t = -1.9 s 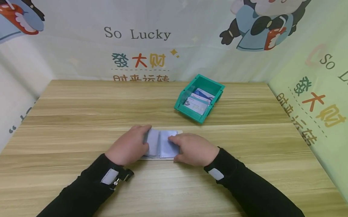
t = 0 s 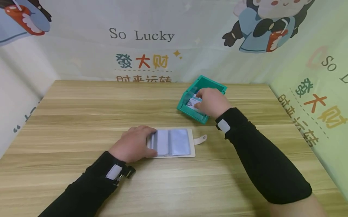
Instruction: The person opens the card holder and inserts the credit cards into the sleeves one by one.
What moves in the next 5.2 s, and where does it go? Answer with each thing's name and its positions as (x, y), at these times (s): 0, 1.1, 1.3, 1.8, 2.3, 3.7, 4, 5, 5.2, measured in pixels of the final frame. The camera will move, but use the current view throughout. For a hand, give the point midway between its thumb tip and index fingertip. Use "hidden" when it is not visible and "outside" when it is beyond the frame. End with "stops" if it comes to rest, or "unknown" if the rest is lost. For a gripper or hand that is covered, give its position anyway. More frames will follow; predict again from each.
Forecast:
white patterned credit card: (194, 103) (192, 102) (192, 102) (194, 101) (200, 94) (176, 138) (176, 139) (174, 143) (171, 142)
right hand: (190, 102) (193, 102) (193, 101) (193, 100) (198, 93) (173, 128) (173, 129) (172, 133) (170, 134)

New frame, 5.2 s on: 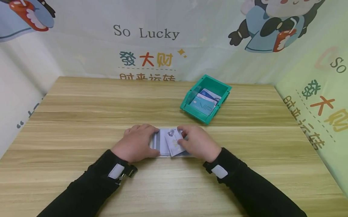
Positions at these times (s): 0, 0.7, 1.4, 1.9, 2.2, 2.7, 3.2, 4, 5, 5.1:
white patterned credit card: (175, 142) (171, 141) (168, 140) (165, 141) stops
right hand: (173, 133) (170, 138) (169, 140) (165, 143) (163, 143) (162, 145) (184, 121) (196, 103) (198, 106) (198, 106)

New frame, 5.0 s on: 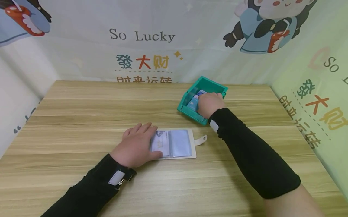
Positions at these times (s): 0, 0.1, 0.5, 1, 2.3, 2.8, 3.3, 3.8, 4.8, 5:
teal credit card: (194, 104) (193, 104) (192, 104) (192, 104) (193, 101) (196, 100) (197, 104) (190, 119) (178, 132) (177, 132)
right hand: (195, 108) (195, 107) (194, 106) (195, 106) (193, 100) (194, 97) (196, 97) (189, 112) (177, 126) (177, 126)

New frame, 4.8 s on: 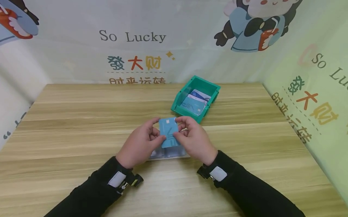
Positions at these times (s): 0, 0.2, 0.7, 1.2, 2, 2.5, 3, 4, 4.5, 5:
teal credit card: (169, 132) (168, 132) (160, 131) (158, 135) (158, 140) (158, 142) (158, 142) (164, 142) (168, 142) (171, 142)
left hand: (160, 126) (159, 125) (152, 123) (151, 127) (152, 131) (152, 132) (152, 133) (157, 133) (159, 135) (161, 135)
right hand: (170, 126) (170, 126) (174, 127) (175, 136) (175, 137) (175, 137) (175, 137) (176, 137) (177, 135) (177, 135)

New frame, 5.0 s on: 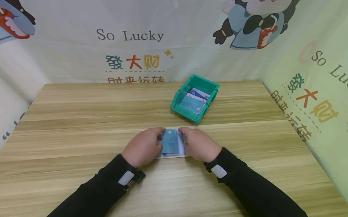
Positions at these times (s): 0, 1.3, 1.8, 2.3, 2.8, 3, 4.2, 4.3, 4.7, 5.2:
teal credit card: (170, 142) (173, 143) (173, 143) (172, 143) (175, 143) (174, 143) (171, 141) (171, 141) (167, 142) (159, 145)
left hand: (160, 134) (164, 137) (164, 137) (157, 142) (160, 143) (161, 143) (161, 142) (160, 141) (155, 134) (150, 128)
right hand: (177, 134) (176, 133) (175, 134) (175, 134) (176, 131) (176, 131) (171, 131) (170, 131) (165, 137) (163, 144)

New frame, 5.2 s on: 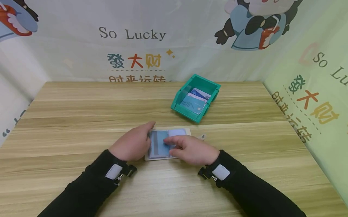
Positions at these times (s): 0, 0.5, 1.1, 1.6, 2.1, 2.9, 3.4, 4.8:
blue-green credit card: (193, 105) (193, 105) (193, 105) (193, 105) (193, 105) (184, 101) (184, 102) (188, 97)
left hand: (150, 127) (155, 139) stops
right hand: (163, 143) (164, 144) (174, 122) (183, 102) (186, 99) (188, 104) (189, 104) (189, 97)

